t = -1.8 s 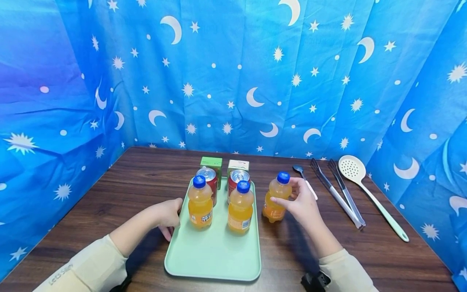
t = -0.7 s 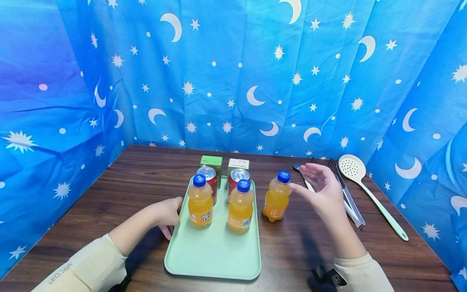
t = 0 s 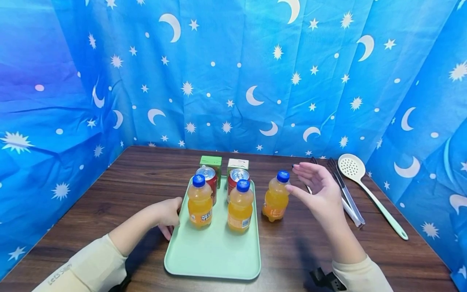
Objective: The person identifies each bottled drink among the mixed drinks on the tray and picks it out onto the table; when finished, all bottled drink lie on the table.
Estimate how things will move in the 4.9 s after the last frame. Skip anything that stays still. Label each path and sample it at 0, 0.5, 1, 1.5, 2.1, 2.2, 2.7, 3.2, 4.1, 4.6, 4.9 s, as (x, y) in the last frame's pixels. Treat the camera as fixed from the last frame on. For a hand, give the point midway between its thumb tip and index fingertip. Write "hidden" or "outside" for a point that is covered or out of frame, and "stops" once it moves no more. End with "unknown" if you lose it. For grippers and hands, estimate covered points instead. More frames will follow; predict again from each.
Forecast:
right hand: (297, 176) (281, 185) (267, 195) (262, 200) (260, 199) (260, 199) (257, 197) (254, 196) (250, 195) (246, 196) (244, 197)

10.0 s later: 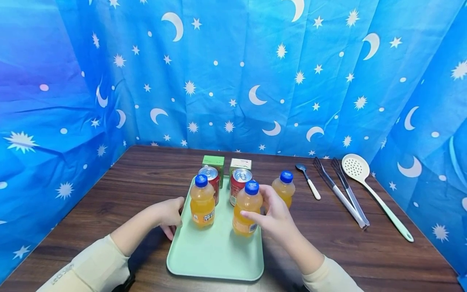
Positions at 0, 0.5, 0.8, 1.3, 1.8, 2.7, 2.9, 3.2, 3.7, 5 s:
orange soda bottle with blue cap: (247, 209) (249, 211) (250, 213) (252, 214) (255, 215) (260, 216) (262, 217) (263, 218) (266, 218) (275, 219)
right hand: (250, 199) (252, 201) (253, 202) (255, 204) (257, 205) (263, 207) (264, 207) (266, 208) (268, 208) (277, 208)

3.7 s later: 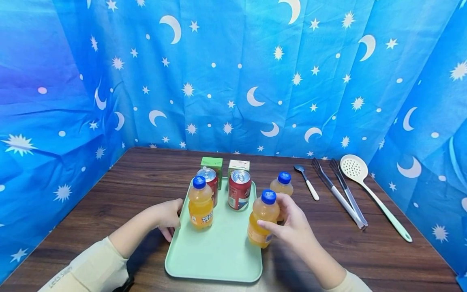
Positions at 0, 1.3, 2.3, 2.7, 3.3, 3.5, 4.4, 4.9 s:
orange soda bottle with blue cap: (263, 219) (273, 219) (281, 216) (285, 214) (291, 212) (293, 211) (303, 206) (308, 203)
right hand: (266, 208) (275, 208) (285, 204) (289, 201) (295, 198) (297, 197) (309, 190) (315, 188)

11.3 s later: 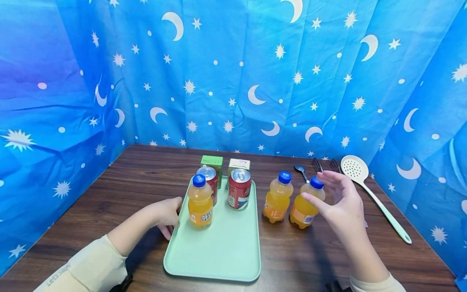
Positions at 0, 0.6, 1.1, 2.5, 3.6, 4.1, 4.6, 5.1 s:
right hand: (317, 182) (304, 189) (286, 201) (268, 212) (265, 210) (263, 210) (258, 210) (254, 210)

